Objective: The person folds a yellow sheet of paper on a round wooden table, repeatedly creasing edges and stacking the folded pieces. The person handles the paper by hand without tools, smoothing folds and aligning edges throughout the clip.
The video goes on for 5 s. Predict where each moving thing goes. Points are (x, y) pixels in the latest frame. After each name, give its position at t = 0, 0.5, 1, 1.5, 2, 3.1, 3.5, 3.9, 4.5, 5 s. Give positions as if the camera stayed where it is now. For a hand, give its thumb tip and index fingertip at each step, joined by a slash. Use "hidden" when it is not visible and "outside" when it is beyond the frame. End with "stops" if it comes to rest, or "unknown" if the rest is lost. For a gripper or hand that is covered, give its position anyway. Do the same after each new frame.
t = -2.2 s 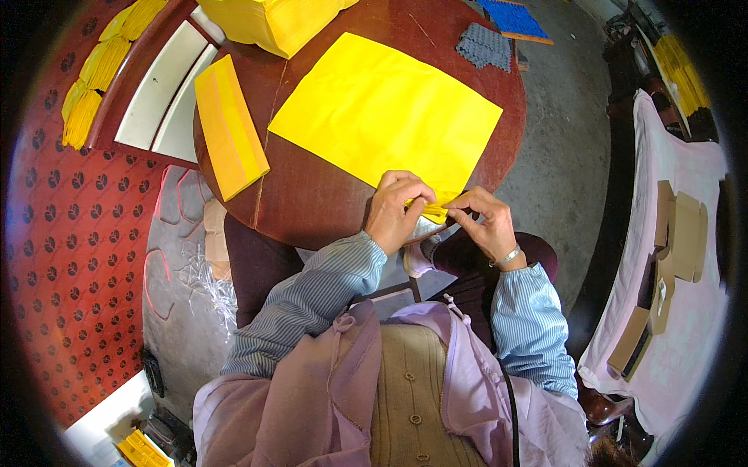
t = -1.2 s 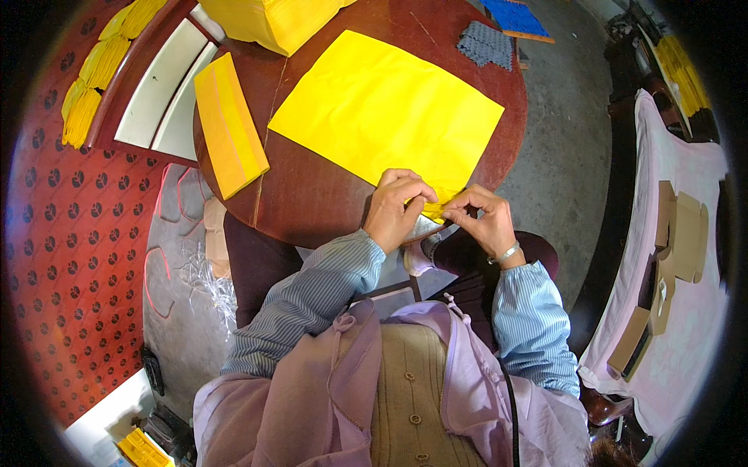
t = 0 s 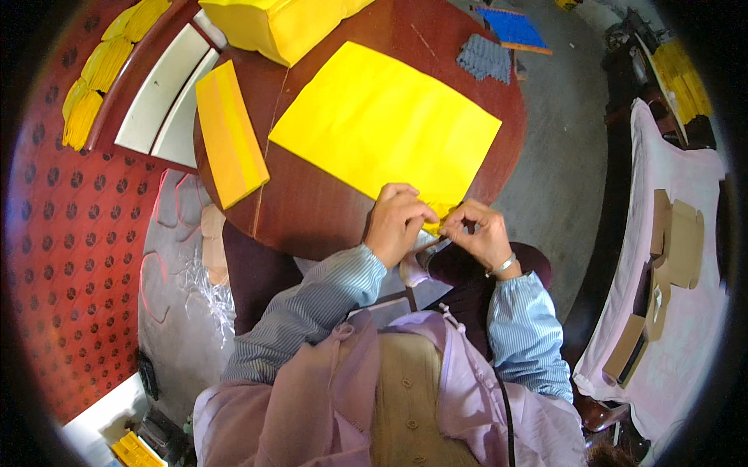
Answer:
left hand: (420, 218)/(429, 217) (421, 234)/(439, 225) (422, 218)/(429, 208) (420, 212)/(426, 207) (424, 215)/(426, 206) (422, 212)/(422, 205) (425, 219)/(428, 211) (425, 213)/(423, 206) (421, 211)/(424, 211) (426, 222)/(429, 213)
right hand: (443, 229)/(450, 224) (477, 67)/(483, 52) (462, 223)/(460, 212) (448, 224)/(447, 214) stops

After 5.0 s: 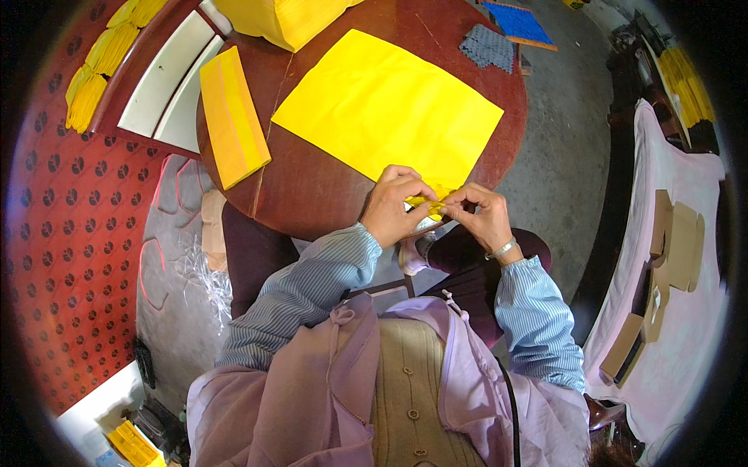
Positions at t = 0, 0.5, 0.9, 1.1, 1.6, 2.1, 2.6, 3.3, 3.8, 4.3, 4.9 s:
right hand: (444, 210)/(449, 204) (445, 208)/(449, 199) (438, 203)/(443, 176) (437, 204)/(441, 180) (438, 186)/(437, 179) (480, 62)/(485, 52) (448, 225)/(446, 212) (441, 209)/(443, 201) (441, 204)/(443, 199) (453, 211)/(452, 202) (446, 208)/(448, 202)

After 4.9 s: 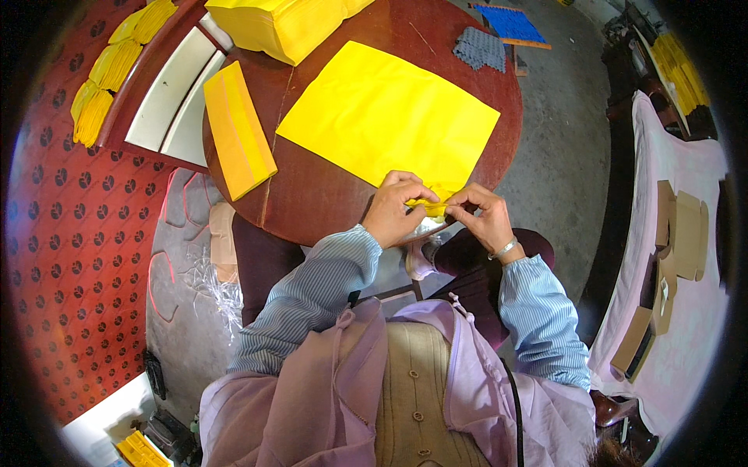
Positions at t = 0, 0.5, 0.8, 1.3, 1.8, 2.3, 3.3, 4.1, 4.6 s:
right hand: (448, 211)/(450, 205) (448, 212)/(452, 204) (446, 215)/(450, 208) (444, 214)/(450, 209) (446, 206)/(450, 201) (474, 72)/(481, 57) (447, 221)/(445, 210) (442, 214)/(445, 207) (441, 214)/(449, 205)

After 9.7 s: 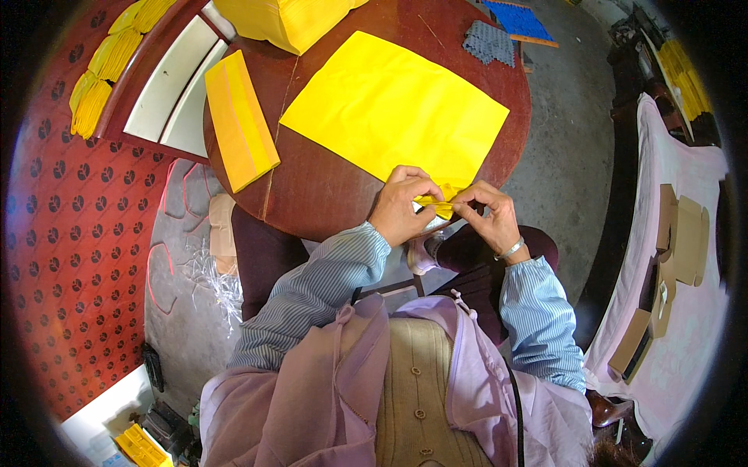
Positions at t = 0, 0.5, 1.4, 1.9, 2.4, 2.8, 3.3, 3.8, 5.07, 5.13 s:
yellow paper sheets: (395, 113) (395, 114) (403, 128) stops
left hand: (428, 208)/(436, 198) (433, 203)/(435, 195) (464, 220)/(464, 194) (351, 148)/(357, 147) (319, 142)/(318, 118) (314, 136)/(302, 115) (317, 134)/(299, 109) (341, 133)/(353, 114) (317, 130)/(310, 109) (317, 131)/(310, 110)
right hand: (457, 208)/(458, 204) (456, 206)/(460, 188) (473, 218)/(474, 203) (484, 212)/(482, 200) (496, 166)/(501, 166) (494, 161)/(503, 157) (490, 160)/(501, 147) (487, 162)/(486, 147) stops

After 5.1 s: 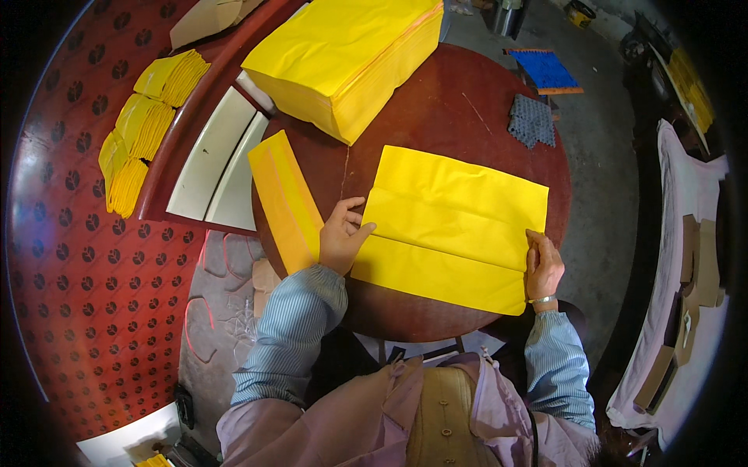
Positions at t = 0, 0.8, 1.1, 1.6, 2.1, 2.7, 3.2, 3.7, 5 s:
left hand: (371, 225)/(362, 202) (441, 232)/(434, 195) (410, 229)/(406, 179) (396, 241)/(407, 201) (366, 277)/(387, 249) (375, 233)/(356, 194) (368, 223)/(345, 194) (366, 225)/(349, 196) (434, 233)/(422, 199)
right hand: (534, 246)/(531, 233) (534, 246)/(530, 234) (527, 245)/(540, 224) (524, 271)/(535, 239) (526, 278)/(528, 265) (536, 266)/(539, 267) (533, 265)/(540, 269) (533, 259)/(545, 254) (526, 256)/(527, 243)

